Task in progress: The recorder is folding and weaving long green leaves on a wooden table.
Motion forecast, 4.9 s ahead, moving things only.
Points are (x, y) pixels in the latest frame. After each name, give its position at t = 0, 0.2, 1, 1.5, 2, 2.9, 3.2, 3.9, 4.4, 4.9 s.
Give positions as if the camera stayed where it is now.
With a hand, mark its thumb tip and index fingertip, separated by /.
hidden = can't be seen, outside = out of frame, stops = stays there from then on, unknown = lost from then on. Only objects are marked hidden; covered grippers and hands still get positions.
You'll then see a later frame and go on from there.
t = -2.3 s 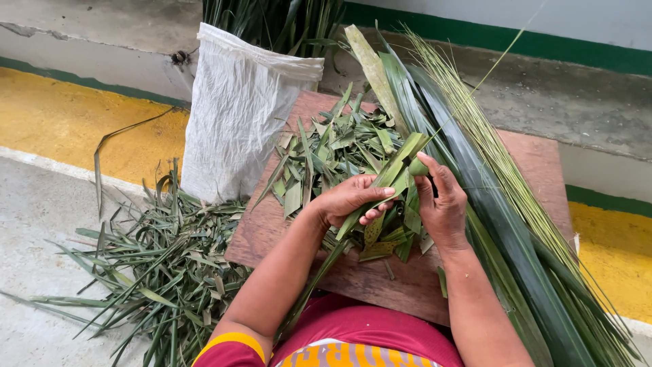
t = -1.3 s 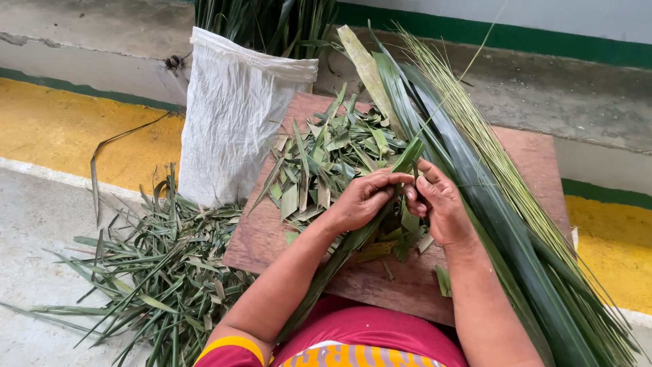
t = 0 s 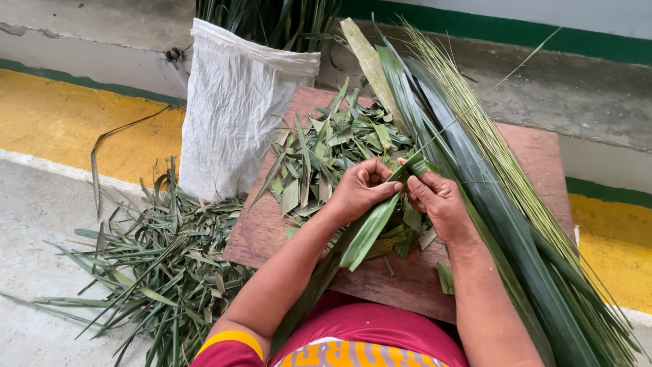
long green palm leaf with thin midrib: (395, 181) (395, 184) (397, 181) (376, 178) (399, 193) (396, 184) (401, 184) (393, 180) (396, 181) (401, 181)
small dark knife: hidden hidden hidden (466, 175) (438, 174) (414, 171) (420, 170) hidden hidden (437, 180)
left hand: (397, 185)/(390, 182) (397, 186)/(390, 182) (396, 182)/(389, 180) (381, 169)/(389, 160) (402, 198)/(400, 181) (391, 180)/(401, 178) (396, 185)/(405, 181) (389, 180)/(387, 172) (393, 179)/(395, 178) (395, 184)/(394, 195)
right hand: (411, 181)/(401, 165) (406, 183)/(402, 163) (401, 183)/(399, 169) (452, 165)/(454, 176) (411, 179)/(409, 168) (414, 177)/(430, 141) (416, 173)/(420, 151) (409, 185)/(396, 175) (417, 180)/(404, 174) (418, 174)/(441, 142)

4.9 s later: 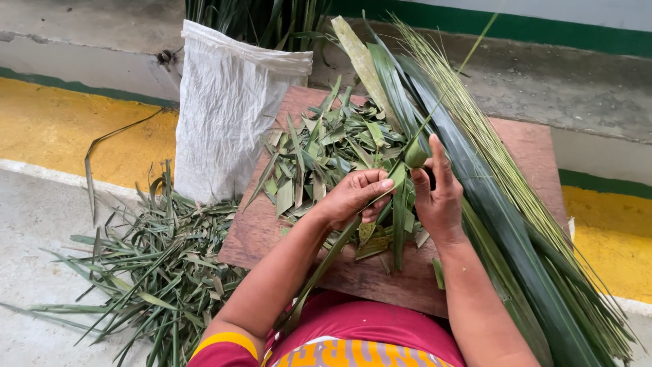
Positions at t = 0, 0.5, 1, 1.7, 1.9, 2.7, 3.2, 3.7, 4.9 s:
long green palm leaf with thin midrib: (394, 178) (392, 186) (388, 184) (389, 183) (390, 184) (400, 196) (401, 204) (392, 188) (391, 204)
small dark knife: (430, 176) (453, 171) hidden hidden hidden hidden (468, 178) (407, 172) (444, 169)
left hand: (389, 182)/(388, 193) (389, 186)/(389, 198) (384, 178)/(388, 180) (387, 179)/(393, 181) (388, 178)/(401, 188) (395, 193)/(409, 209) (395, 200)/(410, 219) (388, 186)/(392, 184) (379, 223)/(387, 197)
right hand: (411, 171)/(433, 139) (439, 158)/(462, 132) (399, 178)/(408, 143) (447, 155)/(463, 130) (427, 169)/(433, 141) (436, 165)/(429, 151) (479, 150)/(475, 139) (415, 176)/(415, 152) (445, 162)/(442, 153)

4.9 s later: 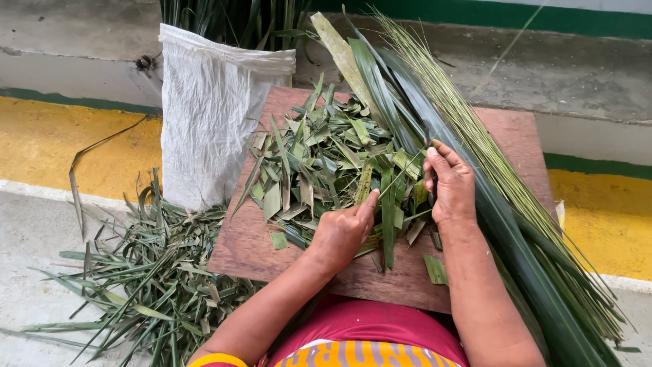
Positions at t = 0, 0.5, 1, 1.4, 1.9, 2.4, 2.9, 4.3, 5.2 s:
long green palm leaf with thin midrib: (379, 197) (366, 187) (370, 199) (354, 208) (364, 207) (349, 229) (350, 209) (342, 231) (345, 243)
small dark knife: (430, 158) (376, 174) (415, 156) (424, 180) (373, 179) (428, 180) (366, 187) (361, 197) (387, 163)
left hand: (367, 216)/(374, 190) (345, 213)/(357, 179) (343, 227)/(362, 190) (353, 217)/(356, 192) (358, 212)/(371, 203) (350, 226)/(365, 236) (348, 220)/(351, 225) (349, 249)/(342, 217) (336, 261)/(336, 261)
right hand: (430, 151)/(427, 142) (383, 183)/(377, 166) (414, 158)/(407, 152) (425, 153)/(420, 137) (379, 187)/(370, 173) (431, 148)/(424, 134) (374, 192)/(364, 182) (369, 202)/(358, 197) (390, 176)/(381, 171)

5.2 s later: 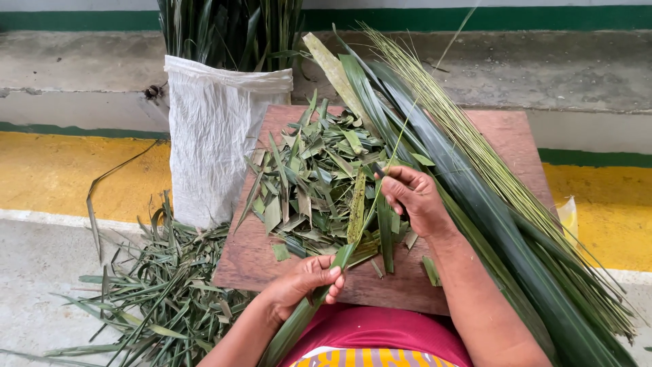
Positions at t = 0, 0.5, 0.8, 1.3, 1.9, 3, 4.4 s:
long green palm leaf with thin midrib: (345, 253) (329, 287) (280, 237) (381, 206) (371, 179) (361, 184) (362, 194)
small dark knife: (381, 172) (426, 156) (428, 175) (406, 179) hidden hidden (367, 182)
left hand: (338, 272)/(339, 271) (316, 304)/(317, 305) (288, 250)/(293, 243) (373, 223)/(367, 204) (360, 184)/(354, 183) (362, 187)/(371, 189) (361, 192)/(361, 210)
right hand: (385, 184)/(376, 180) (425, 153)/(417, 150) (437, 149)/(426, 145) (382, 188)/(381, 193) (382, 186)/(373, 175) (383, 193)/(368, 186) (373, 189)/(378, 155)

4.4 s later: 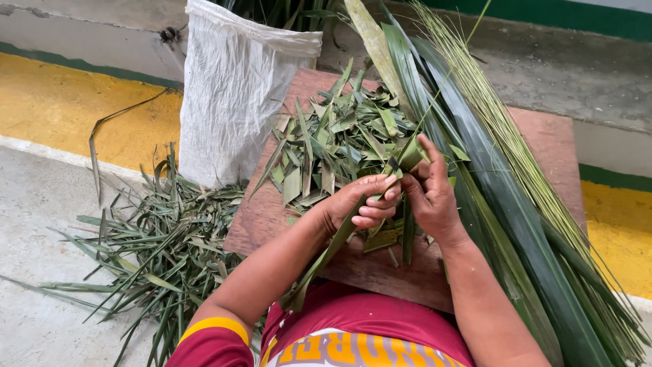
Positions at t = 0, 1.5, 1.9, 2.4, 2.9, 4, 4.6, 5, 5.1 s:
long green palm leaf with thin midrib: (389, 180) (392, 199) (390, 192) (393, 183) (400, 186) (396, 181) (398, 182) stops
small dark knife: (397, 168) hidden (409, 182) (404, 176) hidden (405, 175) (424, 203) (428, 203) (441, 194)
left hand: (390, 178)/(386, 196) (397, 192)/(400, 207) (392, 188)/(390, 206) (400, 192)/(400, 198) (399, 200)/(407, 192) (388, 199)/(393, 173) stops
right hand: (403, 177)/(414, 142) (427, 170)/(439, 128) (413, 187)/(413, 144) (407, 183)/(412, 147) (429, 171)/(448, 132) (408, 181)/(404, 165) (422, 185)/(420, 156) (417, 185)/(407, 168) (431, 178)/(423, 162)

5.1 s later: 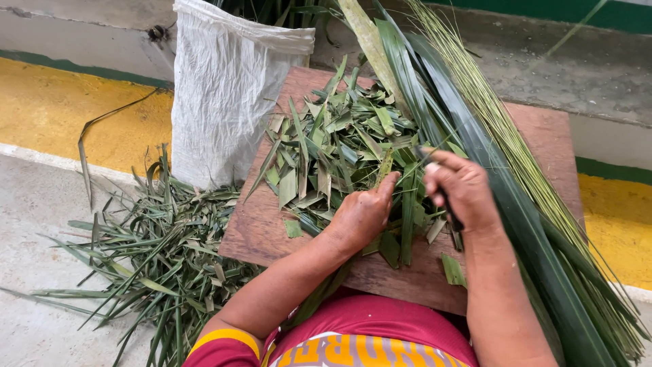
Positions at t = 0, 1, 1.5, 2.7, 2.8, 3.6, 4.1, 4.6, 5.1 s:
long green palm leaf with thin midrib: (397, 180) (403, 189) (383, 175) (385, 184) (385, 189) (392, 183) (398, 189) (389, 165) (387, 170)
small dark knife: (438, 188) (435, 169) hidden (417, 159) (430, 152) hidden hidden hidden hidden
left hand: (387, 197)/(391, 171) (402, 179)/(404, 209) (382, 167)/(387, 187) (385, 187)/(386, 199) (386, 189)/(387, 202) (390, 175)/(389, 190) (394, 183)/(396, 196) (381, 166)/(389, 167) (380, 171)/(383, 187)
right hand: (428, 172)/(419, 156) (412, 169)/(405, 165) (418, 167)/(404, 147) (416, 169)/(410, 151) (424, 164)/(419, 144) (403, 182)/(401, 158) (422, 158)/(419, 158) (402, 174)/(386, 160) (400, 176)/(404, 147)

